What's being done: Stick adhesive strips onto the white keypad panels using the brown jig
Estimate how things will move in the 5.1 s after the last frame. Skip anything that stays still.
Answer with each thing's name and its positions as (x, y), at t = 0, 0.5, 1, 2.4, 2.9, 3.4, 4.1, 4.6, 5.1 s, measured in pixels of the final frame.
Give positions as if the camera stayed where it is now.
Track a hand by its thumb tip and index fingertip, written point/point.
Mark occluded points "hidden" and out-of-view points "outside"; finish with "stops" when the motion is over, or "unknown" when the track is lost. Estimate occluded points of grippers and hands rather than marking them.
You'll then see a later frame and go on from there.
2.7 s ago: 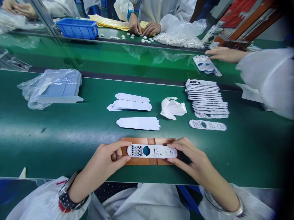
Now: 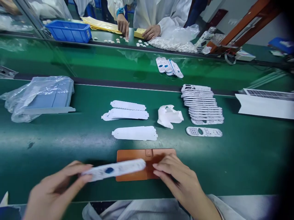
right hand: (158, 173)/(154, 170) (173, 160)/(167, 158) (169, 167)/(164, 169) (175, 179)/(168, 189) (173, 178)/(165, 179) (155, 146)/(151, 135) (150, 135)/(148, 137) (155, 130)/(148, 131) (163, 137)/(160, 145)

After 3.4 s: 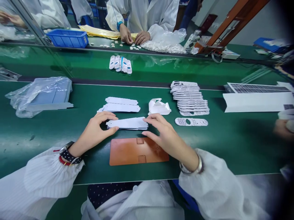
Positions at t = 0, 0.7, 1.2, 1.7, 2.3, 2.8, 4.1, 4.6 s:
blue adhesive strip with white backing: (127, 123) (126, 123) (127, 121) (127, 120) (125, 148) (142, 150) (139, 150) (144, 150)
left hand: (119, 127)/(118, 120) (119, 127)/(119, 119) (115, 119)/(117, 122) (117, 121)/(117, 114) (110, 146)/(109, 140) (118, 153)/(121, 141) (116, 158)/(118, 138) (116, 161)/(119, 139)
right hand: (144, 132)/(140, 124) (141, 124)/(139, 127) (144, 119)/(139, 121) (149, 122)/(146, 127) (161, 154)/(168, 151) (157, 150)/(154, 145) (158, 146)/(161, 147) (116, 150)/(119, 153)

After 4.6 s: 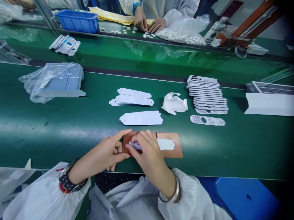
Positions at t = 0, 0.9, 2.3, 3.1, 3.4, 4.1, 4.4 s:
blue adhesive strip with white backing: (158, 144) (156, 144) (149, 144) (156, 144) (151, 145) (134, 147) (137, 148)
left hand: (129, 153)/(131, 131) (128, 152)/(131, 131) (129, 160)/(128, 143) (128, 156)/(129, 142) (128, 154)/(129, 141) (125, 151)/(127, 136) (127, 152)/(127, 136)
right hand: (129, 143)/(132, 146) (128, 143)/(131, 146) (136, 144)/(132, 144) (136, 150)/(128, 151) (129, 148)/(128, 147) (129, 144)/(130, 148) (128, 144)/(132, 149)

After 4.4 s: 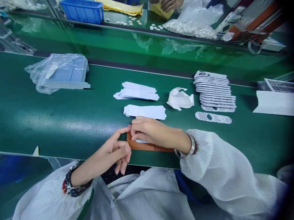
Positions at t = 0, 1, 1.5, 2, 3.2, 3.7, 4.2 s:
blue adhesive strip with white backing: (142, 141) (151, 140) stops
white backing paper strip: hidden (149, 141) (203, 150) (260, 105) (197, 107) (188, 107) (188, 97)
left hand: (132, 144)/(132, 130) (141, 147)/(144, 131) (141, 151)/(141, 128) (128, 152)/(128, 128) (125, 151)/(125, 129) (126, 151)/(123, 128) (127, 151)/(123, 127)
right hand: (132, 137)/(136, 142) (148, 142)/(150, 147) (230, 161)/(234, 171) outside/(283, 129) (227, 79)/(204, 81) (192, 116)/(196, 107) (201, 105)/(202, 100)

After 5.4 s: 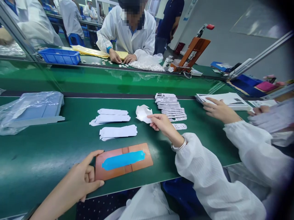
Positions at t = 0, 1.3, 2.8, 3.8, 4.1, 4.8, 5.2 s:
white keypad panel: (177, 126) (177, 126) (127, 186) (128, 159) stops
left hand: (104, 179)/(101, 153) (105, 178)/(101, 154) (109, 188)/(113, 190) (106, 168)/(109, 159) (106, 167)/(109, 159) (107, 167)/(108, 161) (96, 174)/(107, 166)
right hand: (151, 121)/(147, 119) (153, 150)/(150, 158) (138, 186)/(134, 177) (138, 156)/(138, 153) (137, 153)/(138, 152) (142, 149)/(146, 154) (140, 152)/(149, 153)

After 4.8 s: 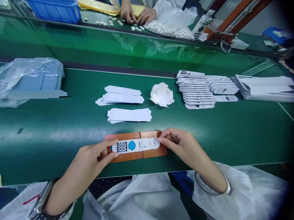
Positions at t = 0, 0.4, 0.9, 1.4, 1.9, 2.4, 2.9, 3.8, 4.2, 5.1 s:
white keypad panel: (136, 145) (137, 140) (131, 137) (123, 166) (67, 142) hidden hidden hidden hidden hidden
blue adhesive strip with white backing: (132, 146) (132, 146) (132, 145) (128, 163) (87, 142) hidden hidden hidden hidden hidden
white-backed adhesive strip: hidden hidden hidden hidden (140, 145) (137, 146) (138, 146) (135, 146) (141, 145) (120, 148)
left hand: (116, 152)/(117, 144) (105, 156)/(115, 149) (116, 151)/(118, 140) (112, 172)/(117, 169) (76, 148)/(77, 148) unknown
right hand: (157, 137)/(160, 142) (153, 139)/(164, 142) (140, 150)/(135, 138) (147, 166)/(139, 165) (149, 146)/(143, 144) (142, 141)/(139, 141) (142, 141)/(139, 143) (145, 142)/(146, 140) (112, 146)/(114, 149) (111, 156)/(102, 153)

